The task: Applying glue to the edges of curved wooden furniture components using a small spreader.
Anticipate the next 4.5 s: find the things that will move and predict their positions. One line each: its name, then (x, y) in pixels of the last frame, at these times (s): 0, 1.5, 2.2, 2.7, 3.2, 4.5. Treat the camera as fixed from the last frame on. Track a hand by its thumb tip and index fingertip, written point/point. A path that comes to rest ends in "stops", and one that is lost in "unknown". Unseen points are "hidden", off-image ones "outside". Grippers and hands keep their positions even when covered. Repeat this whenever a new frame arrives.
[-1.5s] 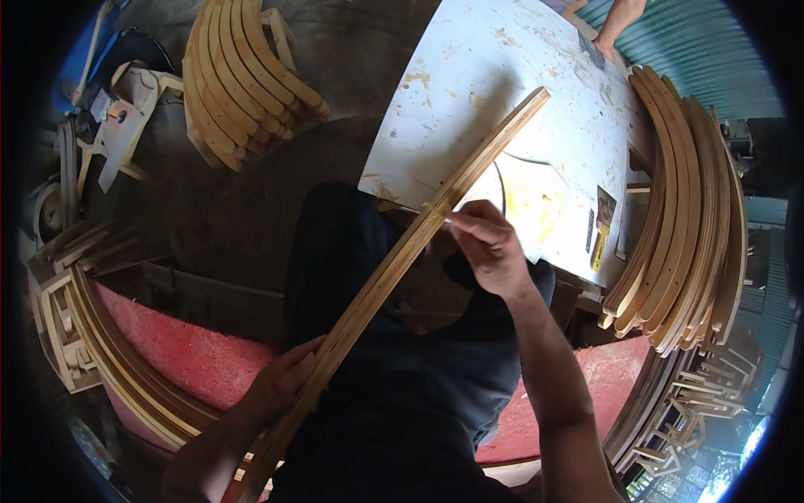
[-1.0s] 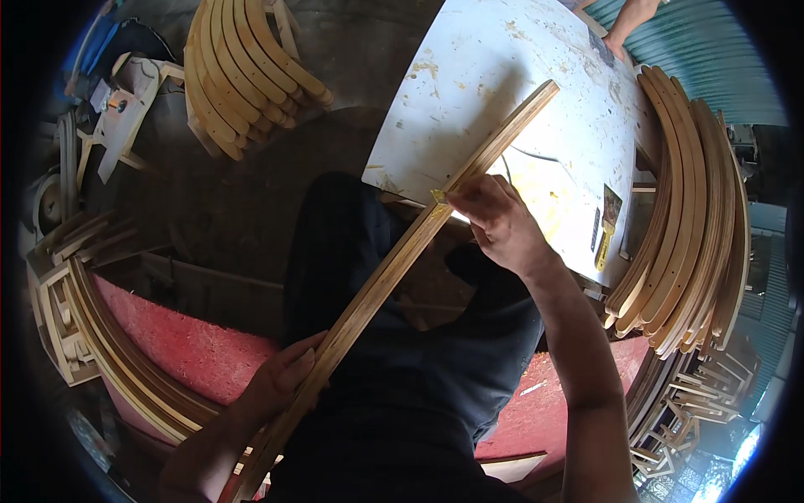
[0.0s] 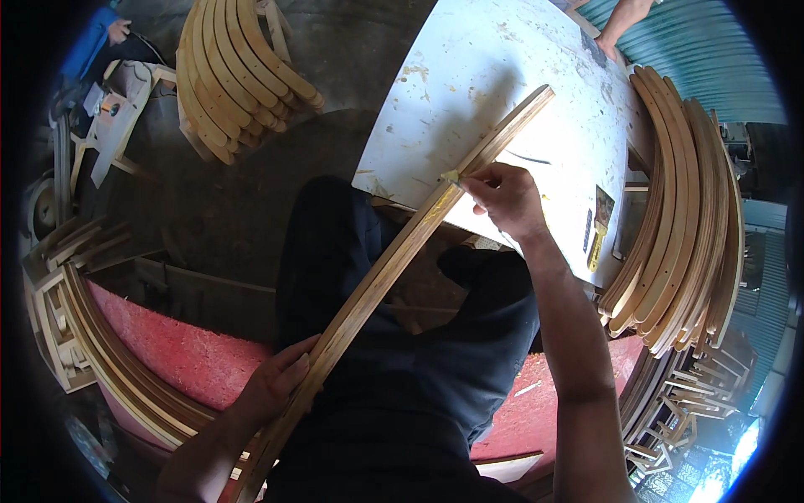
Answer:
small glue spreader: (457, 181) (451, 191) (425, 239) (426, 238) (430, 255) (428, 235)
right hand: (467, 183)/(470, 187) (462, 208)/(459, 195) (440, 252)/(432, 238) (433, 251)/(430, 237) (438, 259)/(431, 251) (431, 231)/(440, 242)

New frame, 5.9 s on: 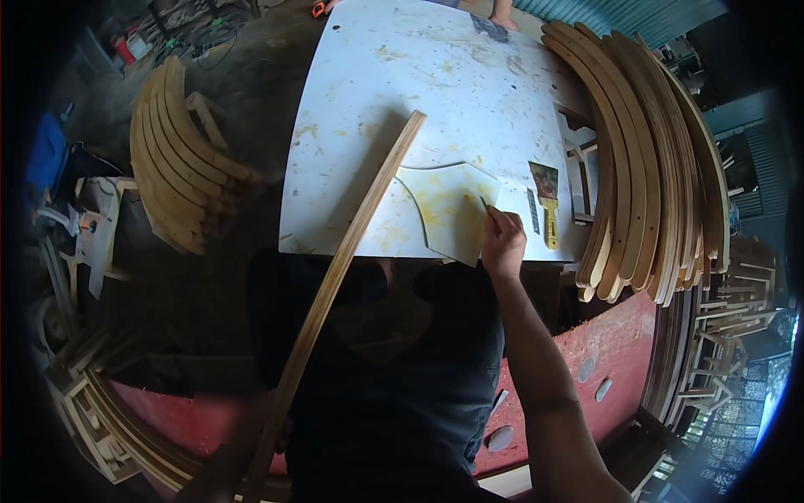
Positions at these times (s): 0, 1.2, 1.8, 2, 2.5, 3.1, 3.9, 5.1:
long curved wooden slat: (324, 299) (328, 289) (331, 305) (330, 307) (331, 306) (327, 308) (330, 309) (327, 321)
small glue spreader: (486, 207) (455, 204) (419, 255) (414, 244) (410, 176) (394, 176) (404, 161) (369, 225)
left hand: (267, 393)/(286, 407) (277, 407)/(296, 412) (268, 418)/(295, 418) stops
right hand: (490, 216)/(490, 209) (459, 217)/(456, 209) (423, 250)/(413, 245) (419, 236)/(407, 233) (413, 185)/(412, 178) (401, 200)/(394, 180) (414, 171)/(408, 161) (386, 236)/(373, 232)

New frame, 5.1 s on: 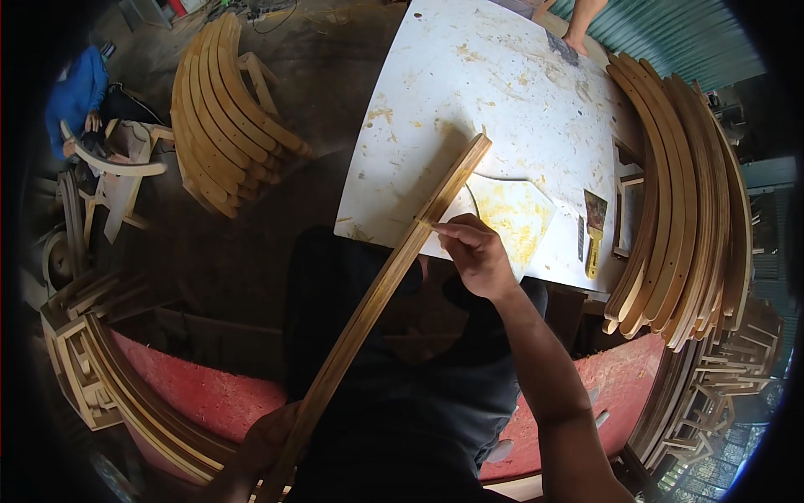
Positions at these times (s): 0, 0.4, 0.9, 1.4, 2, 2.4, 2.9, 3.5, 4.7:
long curved wooden slat: (367, 313) (368, 311) (365, 316) (363, 322) (359, 331) (354, 342) (350, 345) (354, 341) (346, 352)
small glue spreader: (431, 225) (486, 162) (469, 192) (456, 250) (419, 267) (407, 291) (380, 314) (390, 293) (368, 342)
right hand: (446, 239)/(435, 233) (488, 173)/(486, 163) (475, 202)/(469, 194) (458, 254)/(451, 242) (429, 280)/(421, 265) (417, 306)/(409, 289) (396, 329)/(387, 313) (402, 315)/(396, 298) (387, 358)/(369, 342)

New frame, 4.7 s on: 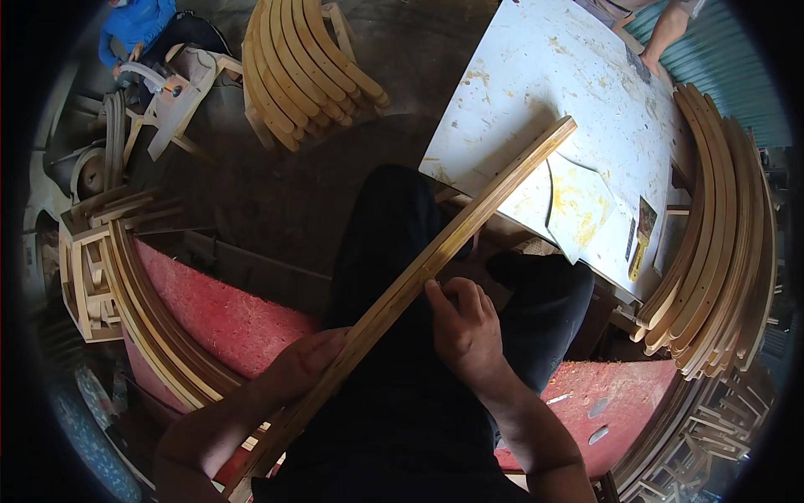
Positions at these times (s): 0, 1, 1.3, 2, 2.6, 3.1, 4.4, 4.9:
long curved wooden slat: (404, 289) (408, 287) (411, 282) (414, 282) (408, 283) (415, 277) stops
small glue spreader: (431, 282) (469, 268) (416, 291) (478, 217) (465, 229) (484, 225) (476, 217) (477, 229)
right hand: (445, 302)/(434, 280) (470, 272)/(471, 275) (424, 292)/(438, 301) (480, 217)/(492, 234) (476, 236)/(471, 224) (488, 241)/(487, 229) (484, 230)/(482, 216) (480, 248)/(481, 234)

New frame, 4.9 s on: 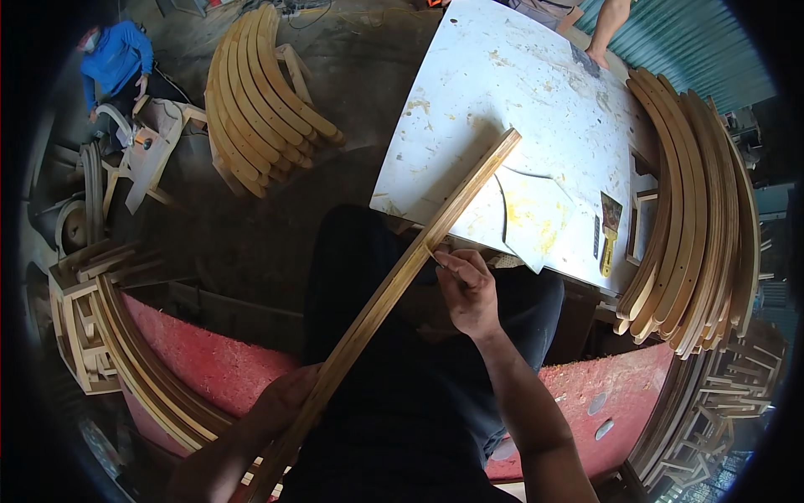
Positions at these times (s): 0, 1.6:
long curved wooden slat: (378, 306) (377, 343)
left hand: (317, 369)/(331, 370) (348, 364)/(361, 353)
right hand: (438, 271)/(436, 258) (485, 282)/(477, 268)

